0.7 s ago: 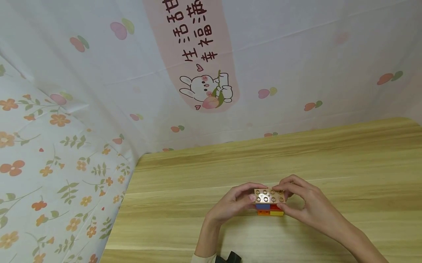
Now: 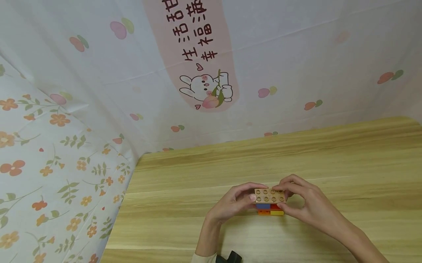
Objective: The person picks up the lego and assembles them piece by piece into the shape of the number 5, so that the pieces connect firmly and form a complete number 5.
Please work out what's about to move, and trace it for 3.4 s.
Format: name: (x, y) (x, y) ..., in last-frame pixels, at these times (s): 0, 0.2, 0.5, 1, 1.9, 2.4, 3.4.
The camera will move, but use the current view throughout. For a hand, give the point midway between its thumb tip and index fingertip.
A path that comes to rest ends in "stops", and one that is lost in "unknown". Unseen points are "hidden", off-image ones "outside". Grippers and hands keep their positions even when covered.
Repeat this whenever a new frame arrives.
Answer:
left hand: (265, 195) (265, 194) (265, 194) (265, 194) (242, 194) (254, 209) (259, 198)
right hand: (279, 200) (279, 200) (279, 200) (279, 200) (299, 208) (283, 212) (277, 194)

